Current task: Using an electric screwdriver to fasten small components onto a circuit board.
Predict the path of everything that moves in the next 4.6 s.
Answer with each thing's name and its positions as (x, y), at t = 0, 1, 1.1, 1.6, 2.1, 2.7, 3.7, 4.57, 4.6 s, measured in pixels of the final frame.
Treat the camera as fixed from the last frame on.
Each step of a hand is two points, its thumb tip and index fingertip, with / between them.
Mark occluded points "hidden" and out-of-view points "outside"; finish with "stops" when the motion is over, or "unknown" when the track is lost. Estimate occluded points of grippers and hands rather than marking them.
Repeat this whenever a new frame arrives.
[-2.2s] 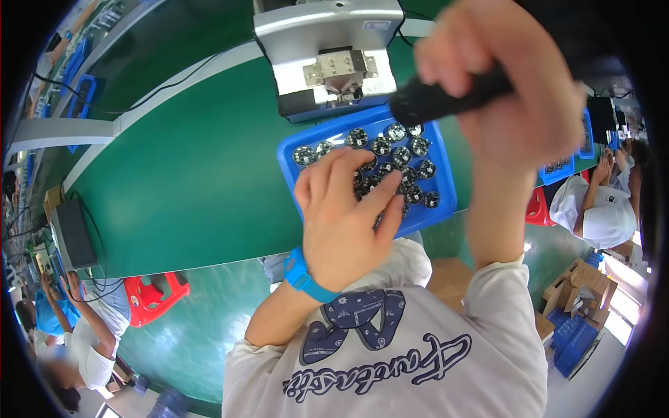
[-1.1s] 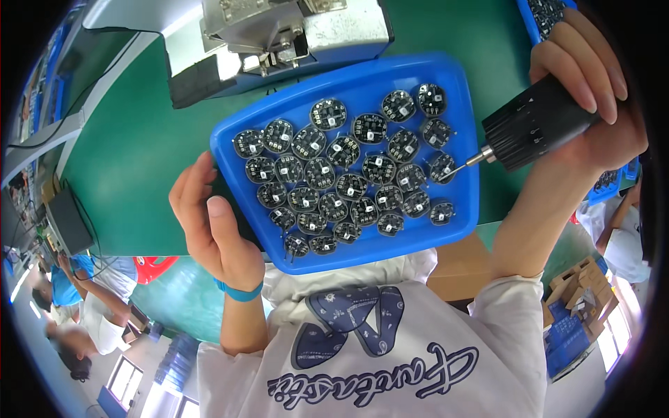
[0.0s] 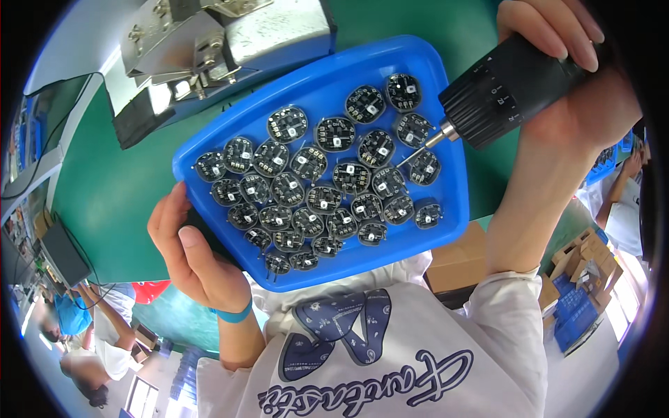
black electric screwdriver: (528, 78) (537, 74) (561, 119) (531, 284) (517, 282) (477, 329) hidden (538, 272) (538, 266)
left hand: (179, 231)/(180, 185) (183, 232)/(142, 193) (225, 248)/(173, 205) (355, 238)/(370, 195) (372, 233)/(377, 193) (357, 234)/(371, 187) (353, 246)/(365, 212) (399, 237)/(401, 195) (400, 236)/(401, 194)

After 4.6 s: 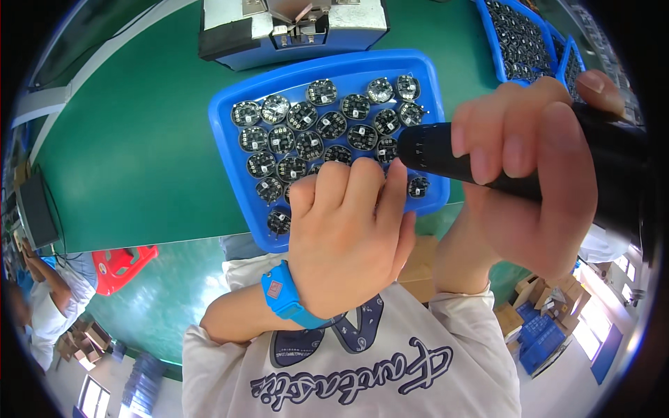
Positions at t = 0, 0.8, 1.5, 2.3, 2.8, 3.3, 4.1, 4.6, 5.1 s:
black electric screwdriver: (528, 165) (520, 155) (539, 140) (496, 71) hidden hidden hidden hidden hidden
left hand: (393, 218)/(399, 175) (387, 207)/(386, 173) (388, 212)/(391, 163) (178, 156)/(174, 128) (187, 153)/(183, 126) (195, 150)/(193, 125) (198, 153)/(200, 129) (198, 152)/(199, 128) (194, 158)/(198, 133)
right hand: (488, 163)/(514, 119) (506, 134)/(541, 18) (509, 96)/(514, 49) (535, 8)/outside unknown

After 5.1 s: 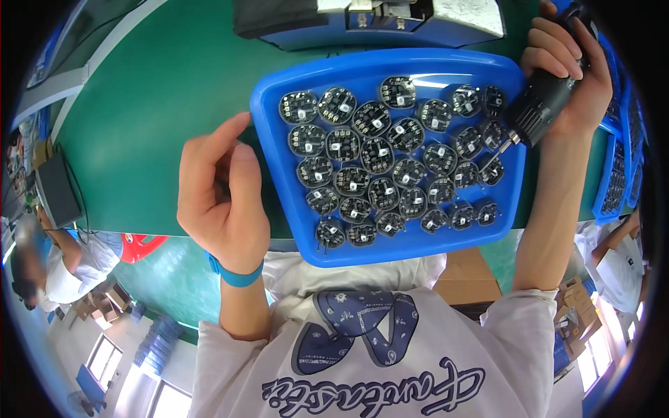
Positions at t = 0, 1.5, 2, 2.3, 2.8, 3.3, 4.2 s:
black electric screwdriver: hidden hidden (556, 87) (555, 86) (555, 84) (544, 92) (540, 69)
left hand: (237, 149)/(242, 121) (238, 154)/(241, 126) (238, 157)/(240, 130) (242, 155)/(246, 128) (243, 155)/(245, 129) (239, 158)/(241, 129) (263, 189)/(260, 193)

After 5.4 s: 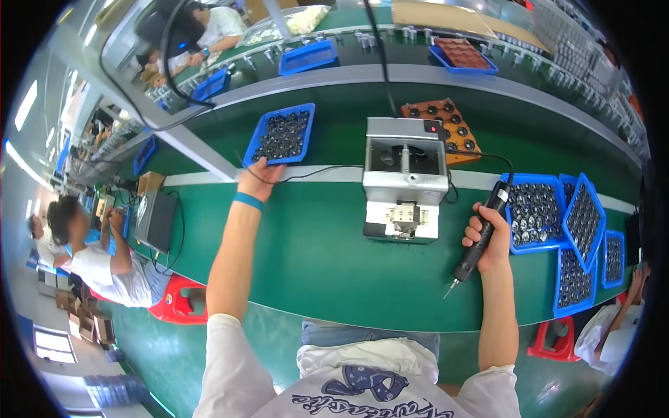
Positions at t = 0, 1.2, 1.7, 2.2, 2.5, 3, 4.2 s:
black electric screwdriver: (481, 232) (491, 233) (494, 231) (500, 237) (502, 237) (504, 237) (499, 229)
blue tray of round circuit boards: (280, 136) (259, 137) stops
orange fixture board holding twelve round circuit boards: (443, 131) (449, 131) (446, 122) (450, 104) (450, 101) (434, 92) (288, 136)
left hand: (260, 157)/(268, 156) (388, 119)/(392, 128) (404, 120)/(406, 124) (411, 105)/(407, 102) (411, 100)/(406, 97) (386, 87)/(383, 84) (251, 113)/(263, 110)
right hand: (483, 207)/(477, 207) (489, 219)/(476, 215) (494, 228)/(477, 220) (504, 261)/(484, 244) (508, 263)/(487, 248) (509, 259)/(488, 247) (508, 224)/(488, 216)

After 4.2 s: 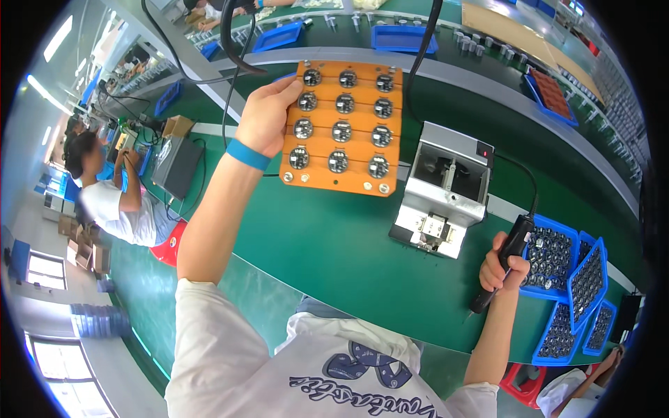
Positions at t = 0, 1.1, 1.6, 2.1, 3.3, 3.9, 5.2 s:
black electric screwdriver: (504, 261) (523, 237) (510, 256) hidden hidden (506, 253) (508, 256)
orange fixture board holding twelve round circuit boards: (343, 125) (454, 293) (372, 309) (372, 302) (392, 301) (392, 301) (410, 292)
left hand: (298, 80)/(310, 79) (416, 236)/(431, 217) (326, 288)/(333, 268) (325, 287)/(331, 268) (423, 274)/(426, 268) (423, 272)/(421, 268) (354, 327)/(372, 316)
right hand: (513, 259)/(498, 246) (513, 240)/(500, 228) (524, 237)/(506, 220) unknown

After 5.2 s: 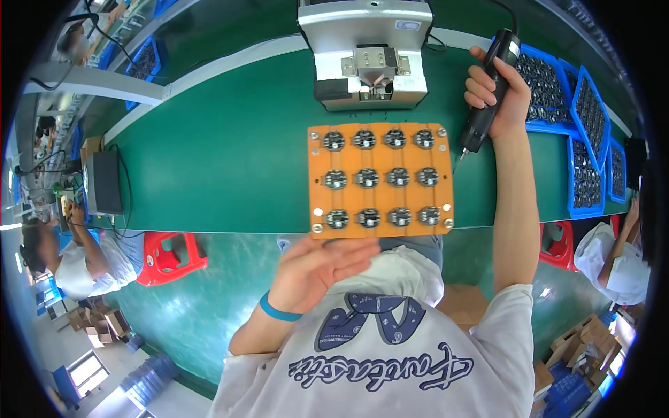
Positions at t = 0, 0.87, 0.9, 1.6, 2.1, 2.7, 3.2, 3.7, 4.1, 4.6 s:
black electric screwdriver: (489, 92) (563, 96) (555, 99) (369, 21) (393, 24) (381, 26) (386, 93) (379, 89) (399, 80) (406, 62)
left hand: (336, 248)/(355, 225) (319, 191)/(313, 155) (326, 192)/(318, 156) (348, 189)/(339, 148) (354, 161)/(352, 136) stops

